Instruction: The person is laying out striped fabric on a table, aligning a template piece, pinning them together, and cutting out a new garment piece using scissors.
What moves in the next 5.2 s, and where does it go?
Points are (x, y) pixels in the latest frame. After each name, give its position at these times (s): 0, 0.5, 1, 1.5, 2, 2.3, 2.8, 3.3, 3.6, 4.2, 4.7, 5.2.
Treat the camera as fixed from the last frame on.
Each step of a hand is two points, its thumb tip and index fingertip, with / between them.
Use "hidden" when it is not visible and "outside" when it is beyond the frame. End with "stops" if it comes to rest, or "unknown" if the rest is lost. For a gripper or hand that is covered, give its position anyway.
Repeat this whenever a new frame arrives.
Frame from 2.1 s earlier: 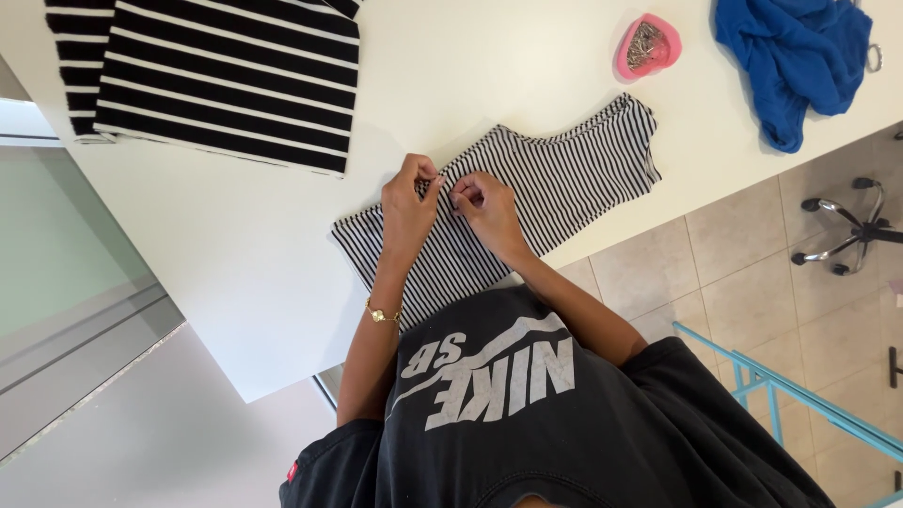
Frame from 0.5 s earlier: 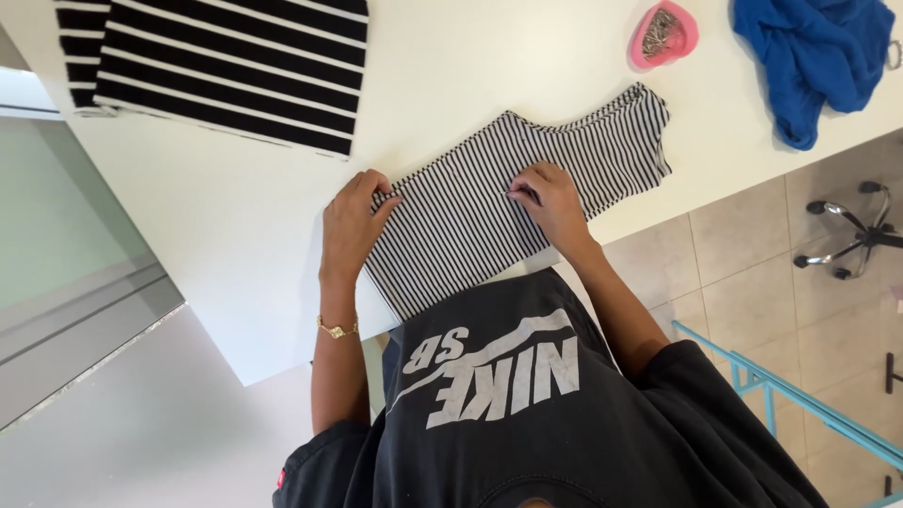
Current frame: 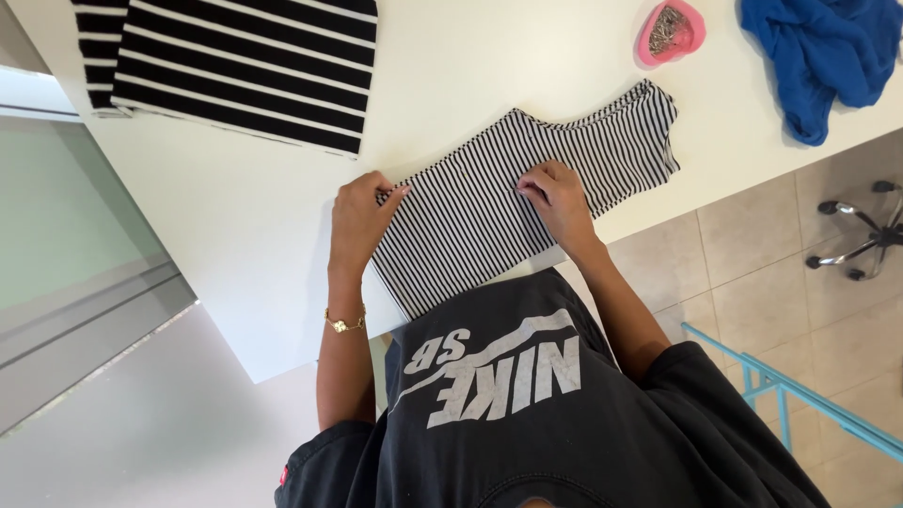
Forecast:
left hand: (410, 189)/(393, 198) (407, 190)/(393, 186) (406, 188)/(402, 188) (402, 184)/(404, 180) (409, 199)/(412, 191) (397, 192)/(400, 181) (378, 209)/(377, 194) (381, 208)/(370, 198) (381, 208)/(371, 201) stops
right hand: (520, 186)/(519, 186) (426, 216)/(427, 208) (411, 214)/(413, 207) (416, 209)/(413, 203) (417, 211)/(438, 207) (417, 206)/(429, 201) (667, 72)/(670, 57) (655, 40)/(671, 23) (672, 38)/(682, 28) (689, 37)/(691, 23) (670, 41)/(679, 32) (673, 34)/(672, 25)

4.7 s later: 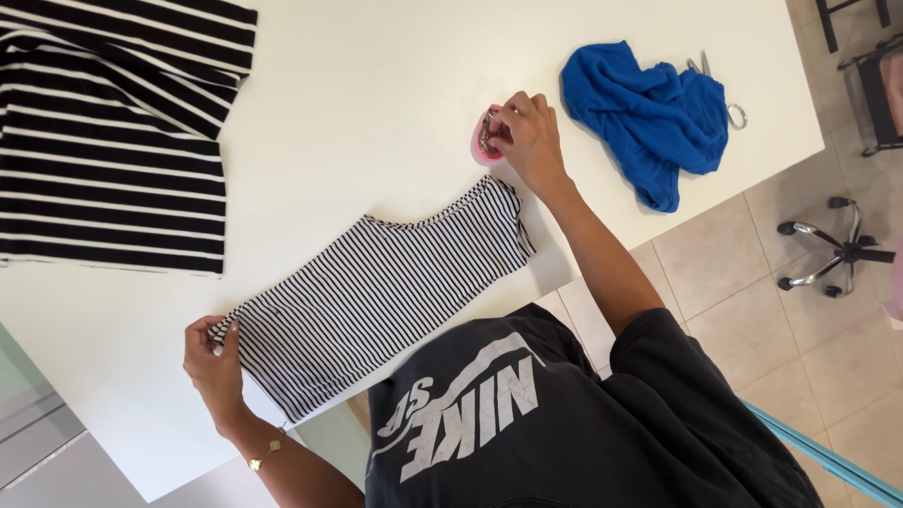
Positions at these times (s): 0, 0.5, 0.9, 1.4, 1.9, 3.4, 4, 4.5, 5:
thin-striped black and white garment piece: (375, 295) (375, 294) (375, 294) (376, 294) (377, 292) (333, 316) (337, 310) (341, 304) (349, 299)
small metal pin: hidden hidden hidden (499, 126) (506, 120) (376, 282) (355, 282) (248, 306) (245, 304)
left hand: (232, 326)/(223, 322) (233, 325)/(223, 321) (232, 326)/(223, 321) (232, 324)/(224, 321) (234, 325)/(223, 320) (205, 339)/(193, 342) (211, 334)/(186, 327) (215, 340)/(199, 328) (217, 329)/(206, 332)
right hand: (497, 135)/(499, 129) (496, 131)/(489, 125) (505, 130)/(502, 128) (510, 131)/(500, 123) (511, 123)/(506, 116) (385, 280)/(375, 278) (357, 284)/(348, 283) (259, 303)/(248, 304) (255, 306)/(250, 304)

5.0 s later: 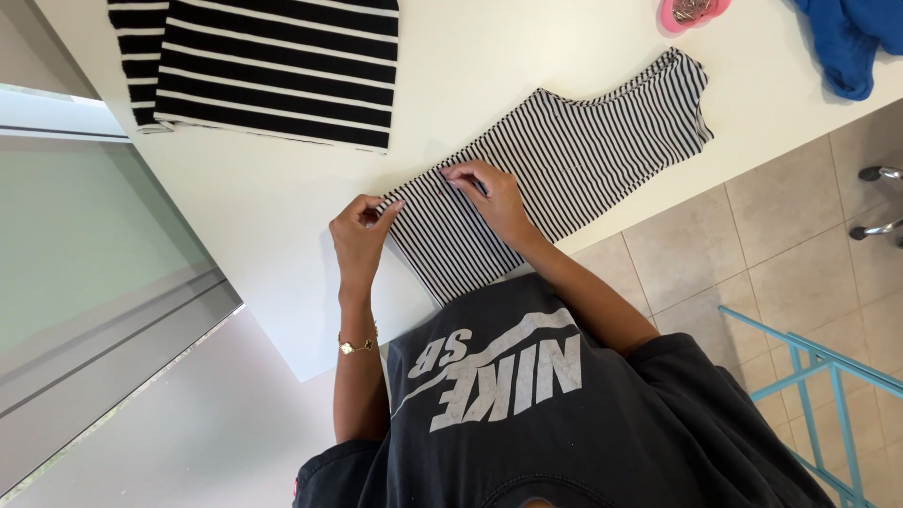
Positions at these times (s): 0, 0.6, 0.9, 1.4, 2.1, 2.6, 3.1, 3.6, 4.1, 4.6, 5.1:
thin-striped black and white garment piece: (539, 175) (537, 175) (538, 175) (538, 174) (539, 174) (540, 174) (534, 178) (538, 176) (547, 171) (563, 166) (600, 150)
small metal pin: (442, 172) (433, 178) (432, 187) (408, 211) (408, 213) (411, 218) hidden hidden hidden hidden hidden
left hand: (401, 204)/(387, 207) (394, 200)/(384, 192) (393, 198)/(388, 193) (397, 199)/(381, 201) (401, 206)/(376, 209) (404, 208)/(380, 207) (426, 204)/(424, 187) (497, 204)/(484, 163) (528, 168)/(527, 135) (635, 102)/(640, 76) (695, 82)/(708, 61)
right hand: (450, 175)/(448, 172) (443, 177)/(441, 175) (436, 186)/(436, 185) (411, 214)/(414, 212) (410, 213)/(408, 208) (414, 216)/(418, 209) (479, 178)/(472, 154) (586, 158)/(589, 143) (575, 162)/(580, 159) (651, 140)/(652, 128) (745, 135)/(754, 129)

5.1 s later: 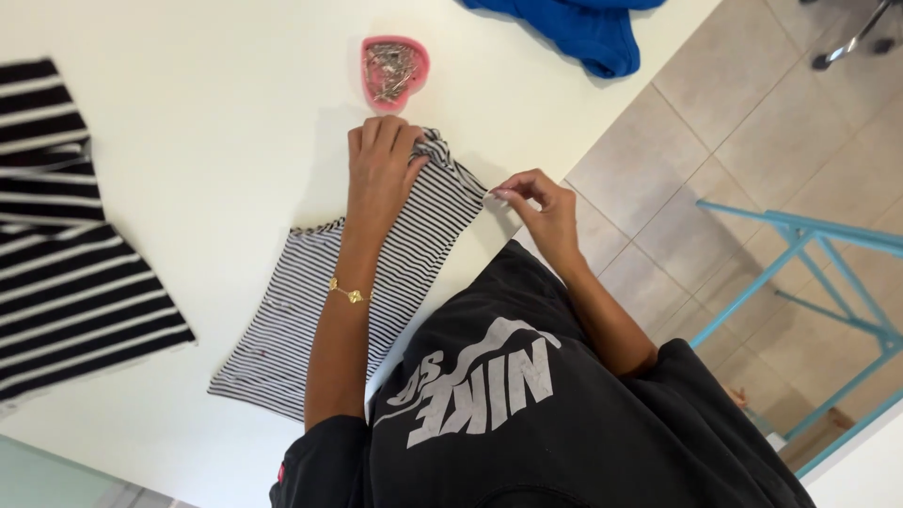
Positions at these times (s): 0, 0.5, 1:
thin-striped black and white garment piece: (353, 282) (371, 278) (379, 274)
left hand: (427, 156)/(421, 141) (424, 155)/(420, 139) (441, 171)/(449, 155)
right hand: (492, 199)/(496, 190) (466, 236)/(462, 229) (482, 228)/(481, 225)

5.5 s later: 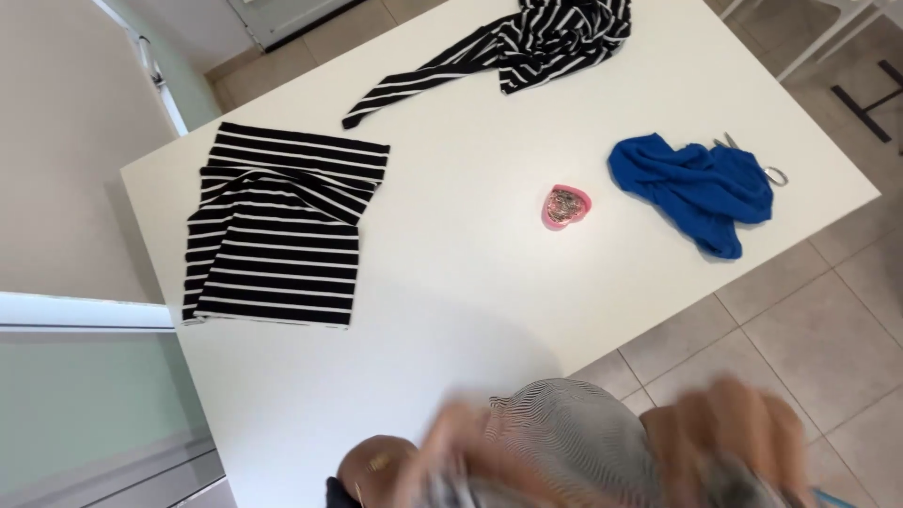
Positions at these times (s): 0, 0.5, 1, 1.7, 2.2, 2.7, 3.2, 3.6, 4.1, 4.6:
thin-striped black and white garment piece: (578, 444) (524, 263) (451, 228) (487, 296) (484, 307) (472, 318) (483, 311) (485, 308) (492, 309) (494, 312)
left hand: (530, 450)/(549, 332) (497, 223)/(526, 222) (360, 204)/(396, 164) (360, 322)/(348, 320) (377, 361)/(373, 361) (362, 360)/(366, 365) (364, 358)/(369, 364) (368, 360)/(360, 356) (362, 357)/(354, 351) (368, 358)/(364, 347)
right hand: (730, 428)/(732, 447) (625, 262)/(630, 263) (555, 321)/(555, 316) (566, 260)/(569, 259) (554, 288)/(556, 286) (525, 281)/(524, 274) (377, 349)/(376, 347) (385, 347)/(383, 348) (379, 349)/(376, 347) (384, 351)/(388, 342)

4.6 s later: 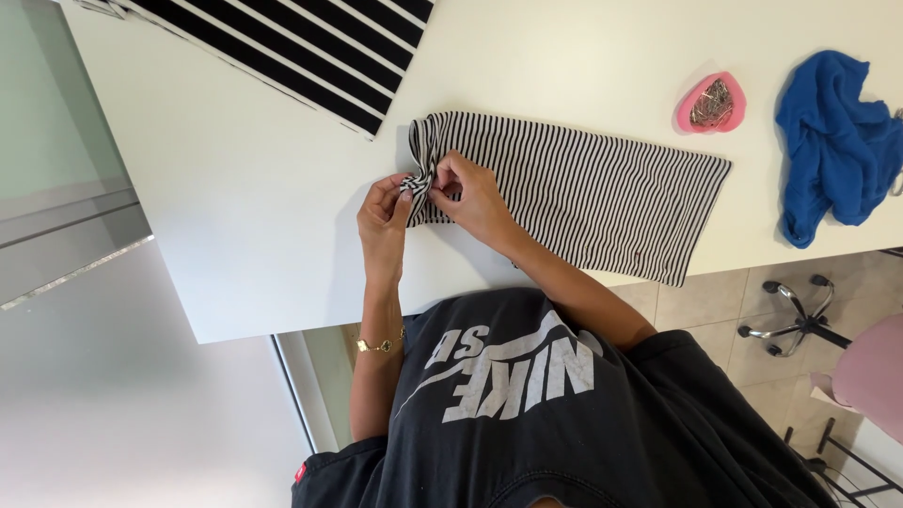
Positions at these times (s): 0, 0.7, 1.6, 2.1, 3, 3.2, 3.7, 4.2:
thin-striped black and white garment piece: (567, 196) (562, 194) (542, 193) (547, 200) (532, 201) stops
small metal pin: hidden hidden hidden hidden hidden hidden (740, 109) (631, 200)
left hand: (410, 192)/(407, 176) (406, 205)/(387, 192) (564, 190)/(567, 151) (592, 193)/(590, 150) (664, 261)/(687, 243) (617, 268)/(637, 250) (598, 286)/(618, 263) (428, 251)/(406, 262)
right hand: (429, 190)/(442, 184) (461, 195)/(447, 165) (573, 190)/(584, 150) (678, 196)/(708, 156) (712, 98)/(724, 97) (723, 98)/(735, 100) (744, 107)/(757, 106) (641, 199)/(640, 194)

